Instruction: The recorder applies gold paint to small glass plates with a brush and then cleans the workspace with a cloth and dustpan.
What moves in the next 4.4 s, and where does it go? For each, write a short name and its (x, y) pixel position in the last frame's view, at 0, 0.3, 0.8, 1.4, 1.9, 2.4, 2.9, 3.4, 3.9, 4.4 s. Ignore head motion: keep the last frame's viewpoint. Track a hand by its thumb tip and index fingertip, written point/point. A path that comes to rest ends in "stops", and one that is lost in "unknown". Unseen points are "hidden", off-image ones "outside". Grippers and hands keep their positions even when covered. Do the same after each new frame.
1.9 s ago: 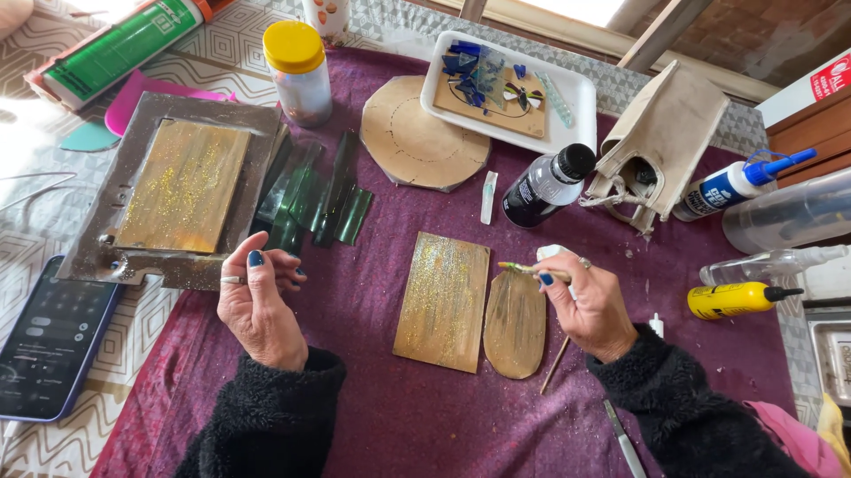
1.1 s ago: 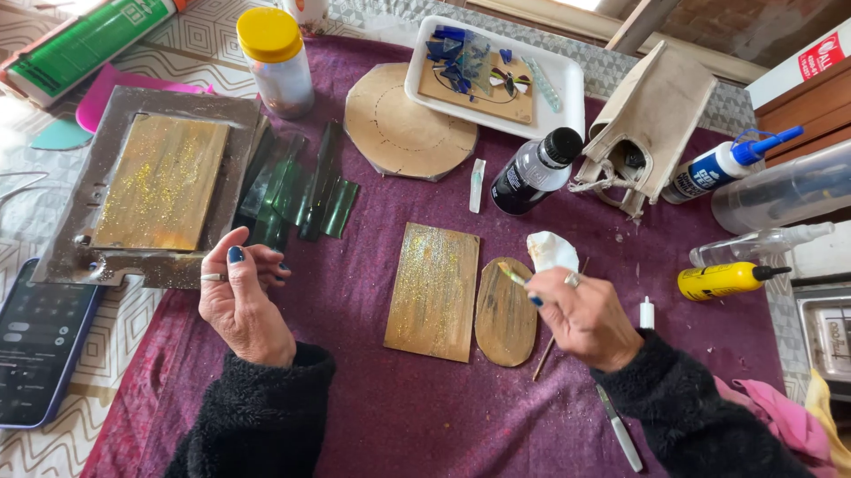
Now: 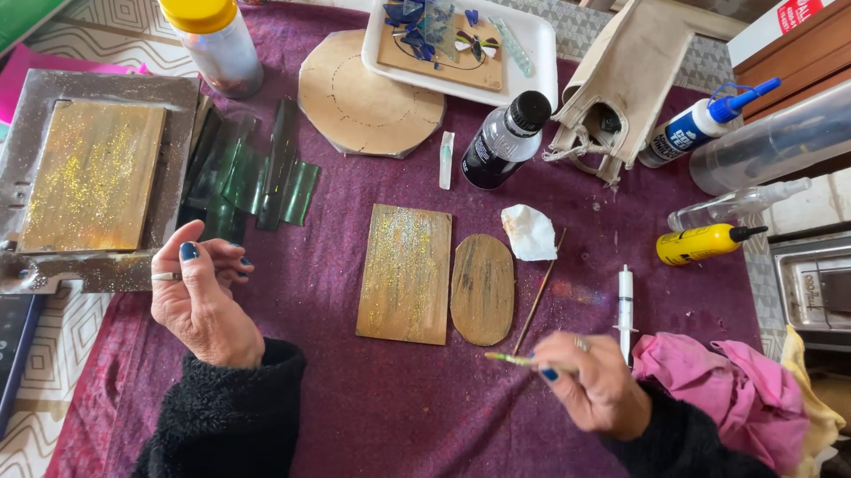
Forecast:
small wooden-handled paintbrush: (524, 361) (536, 241) (516, 352) (482, 307) (450, 238) (455, 236) (452, 251) (381, 271) (381, 329) (387, 383)
left hand: (187, 243)/(196, 228) (186, 245)/(194, 229) (182, 246)/(192, 227) (179, 248)/(187, 226) (176, 248)/(183, 227) (182, 250)/(190, 230) (177, 251)/(189, 231) (177, 255)/(186, 232) (181, 256)/(188, 232) (254, 272)/(245, 247)
right hand: (544, 375)/(539, 368) (547, 241)/(545, 236) (534, 360)/(532, 358) (502, 335)/(493, 326) (467, 265)/(461, 246) (474, 257)/(467, 241) (471, 261)/(467, 249) (404, 285)/(393, 267) (401, 326)/(392, 321) (423, 404)/(408, 387)

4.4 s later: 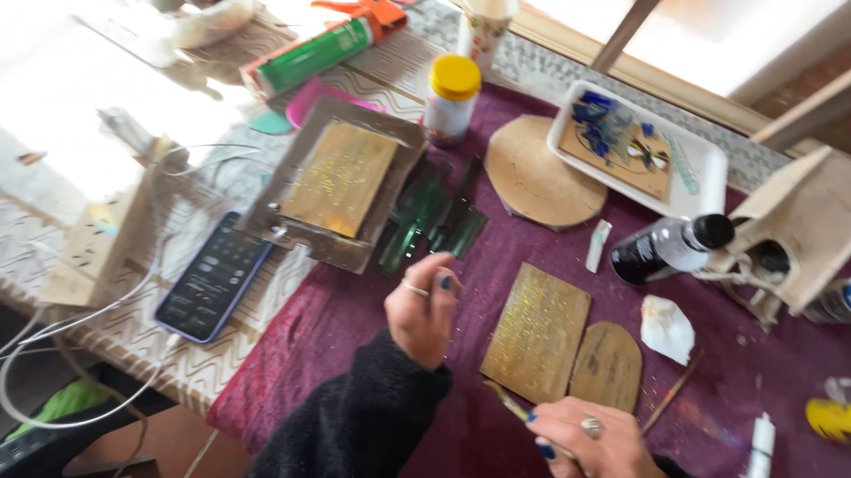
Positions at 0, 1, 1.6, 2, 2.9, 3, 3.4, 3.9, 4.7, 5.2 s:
small wooden-handled paintbrush: (519, 412) hidden hidden (583, 296) (542, 294) (526, 319) (504, 369) (565, 377) (640, 388) (513, 253)
left hand: (445, 278)/(445, 257) (484, 304)/(485, 285) (480, 307)/(477, 285) (479, 299)/(476, 277) (438, 276)/(440, 249) (435, 272)/(436, 245) (431, 274)/(431, 244) (432, 274)/(426, 242) (426, 406)/(412, 356) (350, 277)/(350, 260)
right hand: (547, 445)/(541, 423) (615, 317)/(601, 303) (630, 321)/(614, 314) (609, 313)/(599, 289) (556, 326)/(547, 299) (548, 349)/(535, 325) (523, 398)/(515, 382) outside/(569, 468) (662, 426)/(650, 387) (540, 279)/(534, 247)

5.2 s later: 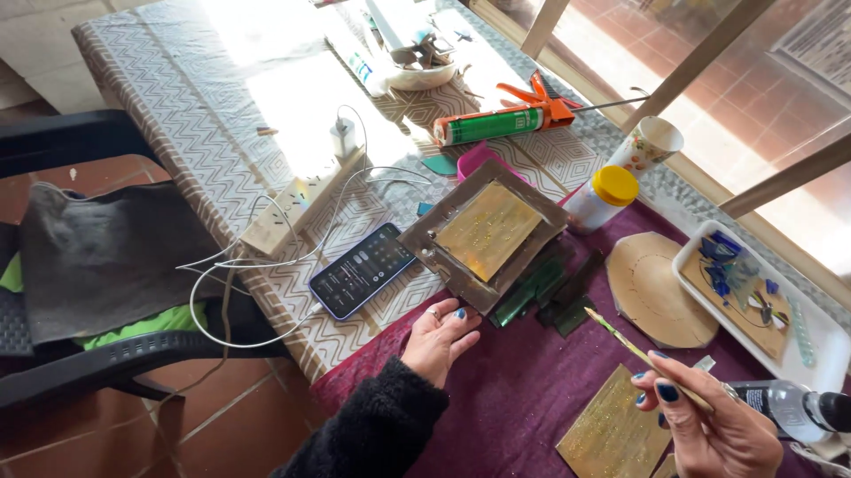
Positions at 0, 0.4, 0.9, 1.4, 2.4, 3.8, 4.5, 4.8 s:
small wooden-handled paintbrush: (641, 355) (632, 415) (525, 291) (495, 239) (477, 254) (532, 296) (548, 273) (547, 277)
left hand: (461, 314)/(461, 300) (432, 305)/(425, 288) (419, 289)/(405, 263) (380, 282)/(341, 230) (414, 301)/(378, 255) (405, 306)/(348, 255) stops
right hand: (662, 388)/(663, 357) (666, 440)/(648, 420) (537, 303)/(533, 289) (513, 253)/(507, 236) (486, 258)/(487, 256) (542, 295)/(541, 295) (560, 274)/(556, 277) (553, 276)/(552, 278)

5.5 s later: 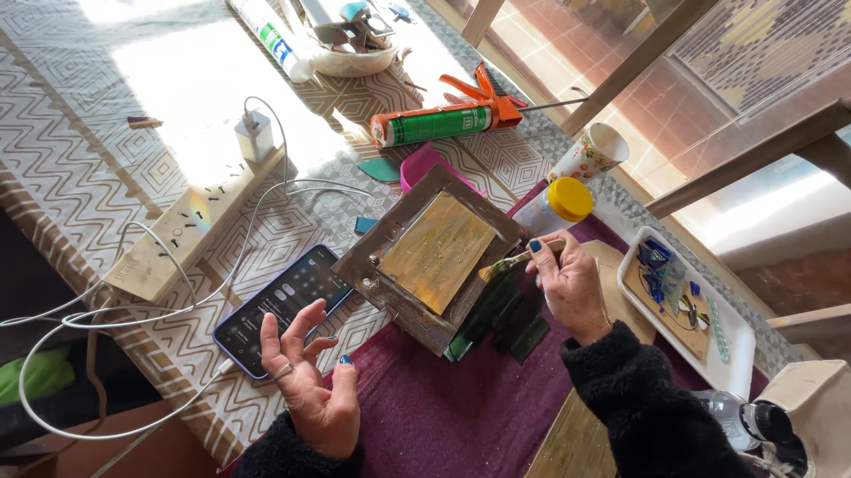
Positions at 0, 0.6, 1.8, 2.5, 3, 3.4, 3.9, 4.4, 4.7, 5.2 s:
small wooden-handled paintbrush: (519, 259) (505, 301) (397, 210) (380, 227) (432, 176) (388, 244) (420, 200) (407, 213) (414, 206) (446, 172)
right hand: (533, 245)/(534, 248) (521, 288)/(515, 295) (417, 188)/(412, 197) (400, 202)/(392, 216) (447, 156)/(444, 165) (394, 234)/(398, 236) (443, 167)/(434, 182) (418, 179)/(416, 195) (425, 173)/(422, 190) (457, 145)/(455, 156)

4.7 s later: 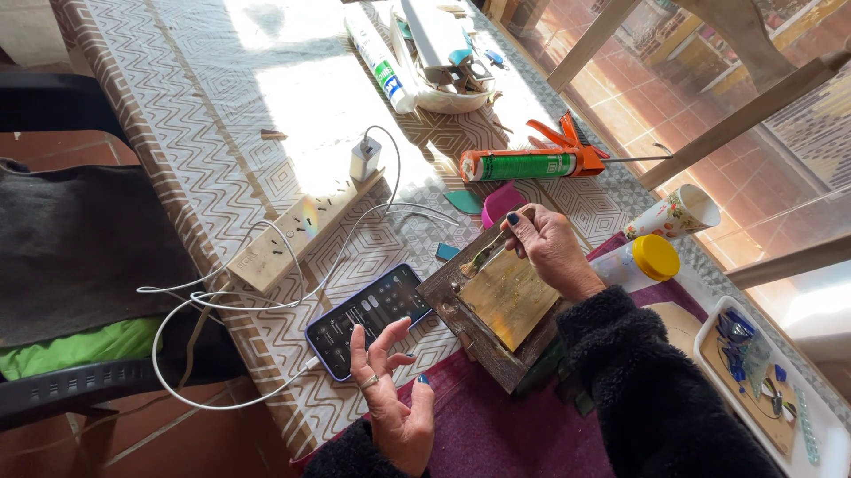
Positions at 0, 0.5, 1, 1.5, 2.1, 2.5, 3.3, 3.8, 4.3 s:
small wooden-handled paintbrush: (496, 244) (530, 218) (558, 198) (582, 249) (602, 296) (538, 413) (483, 340) (549, 400) (444, 276)
right hand: (512, 215)/(506, 230) (547, 194)/(542, 205) (579, 184)/(571, 192) (603, 233)/(599, 240) (604, 289)/(607, 283) (551, 430)/(548, 414) (501, 370)/(496, 348) (571, 401)/(562, 389) (451, 275)/(448, 278)

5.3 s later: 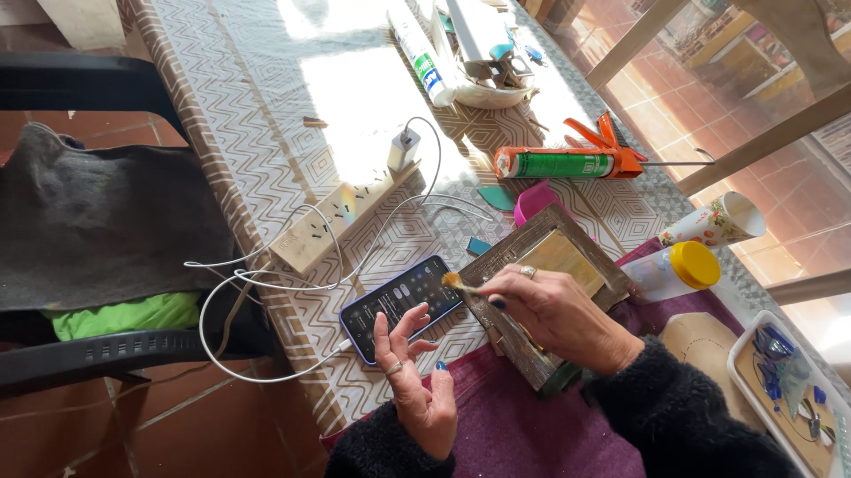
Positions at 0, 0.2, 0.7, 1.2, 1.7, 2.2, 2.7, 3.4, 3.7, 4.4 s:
small wooden-handled paintbrush: (476, 291) (500, 300) (503, 300) (506, 293) (583, 378) (527, 293) (604, 375) (638, 303) (583, 397) (596, 371)
right hand: (497, 297)/(485, 285) (514, 304)/(507, 303) (518, 295)/(507, 289) (528, 298)/(512, 284) (594, 374)/(591, 373) (543, 293)/(533, 289) (626, 381)/(615, 377) (655, 309)/(648, 302) (613, 401)/(592, 395) (610, 385)/(602, 374)

